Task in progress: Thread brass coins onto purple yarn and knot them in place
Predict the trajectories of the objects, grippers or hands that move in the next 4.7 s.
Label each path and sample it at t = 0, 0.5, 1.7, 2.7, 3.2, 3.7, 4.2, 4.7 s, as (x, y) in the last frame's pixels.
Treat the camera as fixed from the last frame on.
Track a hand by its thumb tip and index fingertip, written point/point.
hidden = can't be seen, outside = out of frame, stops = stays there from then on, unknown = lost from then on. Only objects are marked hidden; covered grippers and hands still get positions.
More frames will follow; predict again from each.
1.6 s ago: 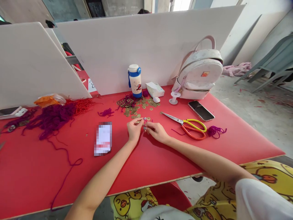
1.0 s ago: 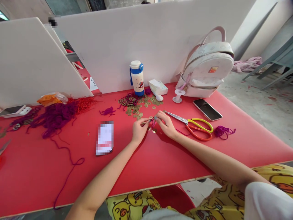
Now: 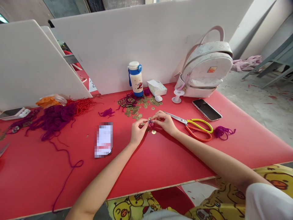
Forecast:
left hand: (149, 122)/(151, 122) (149, 123)/(152, 123) (149, 122)/(149, 121) (151, 126)/(148, 123) (153, 126)/(154, 123) (148, 122)/(148, 123) (147, 121)/(147, 122) (152, 126)/(152, 128)
right hand: (152, 120)/(151, 120) (152, 121)/(153, 121) (148, 127)/(150, 130) (155, 116)/(153, 122) (159, 111)/(158, 117) (159, 112)/(156, 110) (149, 126)/(149, 127) (152, 121)/(151, 124)

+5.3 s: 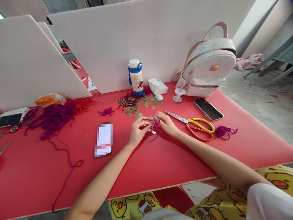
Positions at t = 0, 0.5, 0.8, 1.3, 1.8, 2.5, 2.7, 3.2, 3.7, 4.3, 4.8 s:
purple yarn strand with brass coins: (153, 125) (147, 123) (144, 123) (147, 124) (147, 124) (147, 125) (146, 124) (147, 123) (145, 123) (147, 123) (147, 124)
left hand: (152, 125)/(152, 126) (146, 120)/(146, 120) (142, 118)/(142, 118) (147, 122)/(147, 122) (145, 120)/(146, 121) (146, 120)/(146, 121) (145, 119)/(145, 121) (146, 121)/(147, 121) (145, 119)/(145, 120) (146, 120)/(146, 120) (148, 121)/(149, 122)
right hand: (154, 118)/(158, 125) (161, 109)/(158, 114) (148, 128)/(143, 125) (147, 132)/(147, 135) (149, 125)/(146, 123) (150, 123)/(150, 121) (148, 125)/(147, 124) (148, 126)/(148, 128) (147, 126)/(145, 123) (147, 127)/(146, 128) (147, 128)/(148, 131)

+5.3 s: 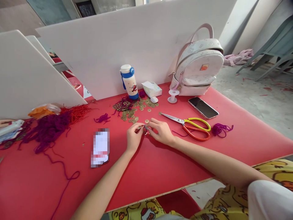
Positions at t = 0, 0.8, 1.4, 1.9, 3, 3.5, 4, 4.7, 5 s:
left hand: (144, 126)/(146, 126) (145, 126)/(146, 127) (146, 127)/(148, 126) (146, 127)/(147, 126) (147, 128)/(146, 127) (147, 130)/(149, 127) (145, 126)/(145, 126) (145, 126)/(145, 127) (151, 132)/(151, 133)
right hand: (148, 128)/(147, 130) (149, 123)/(147, 124) (147, 125)/(149, 125) (154, 114)/(154, 119) (149, 122)/(147, 124) (154, 115)/(153, 119) (155, 114)/(157, 113) (146, 128)/(146, 133) (149, 125)/(149, 129)

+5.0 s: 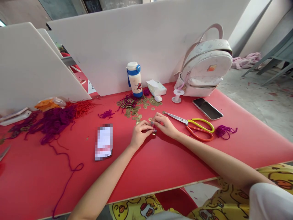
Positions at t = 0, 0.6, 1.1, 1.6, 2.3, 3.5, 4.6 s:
purple yarn strand with brass coins: (154, 128) (148, 126) (154, 127) (149, 128) (144, 124) (151, 123) (151, 125)
left hand: (154, 130)/(155, 130) (148, 123)/(148, 124) (154, 127)/(153, 128) (149, 124)/(149, 125) (144, 120)/(144, 120) (149, 124)/(150, 124) (148, 124)/(150, 124)
right hand: (153, 122)/(152, 126) (150, 128)/(151, 133) (154, 119)/(159, 125) (150, 123)/(154, 130) (147, 128)/(145, 124) (153, 119)/(152, 121) (153, 120)/(155, 127)

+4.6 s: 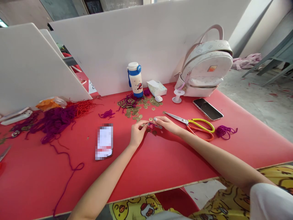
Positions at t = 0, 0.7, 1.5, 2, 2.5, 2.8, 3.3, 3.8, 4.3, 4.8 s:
right hand: (154, 119)/(156, 127) (151, 123)/(150, 124) (150, 127)/(152, 132) (154, 117)/(153, 123) (159, 113)/(158, 120) (159, 112)/(157, 114) (149, 125)/(149, 124) (153, 122)/(151, 124) (151, 126)/(151, 128) (155, 117)/(157, 123)

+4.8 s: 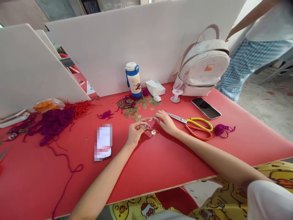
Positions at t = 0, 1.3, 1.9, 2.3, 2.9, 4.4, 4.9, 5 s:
right hand: (153, 117)/(156, 123) (153, 120)/(152, 123) (151, 121)/(150, 122) (150, 124)/(151, 124) (153, 118)/(152, 120) stops

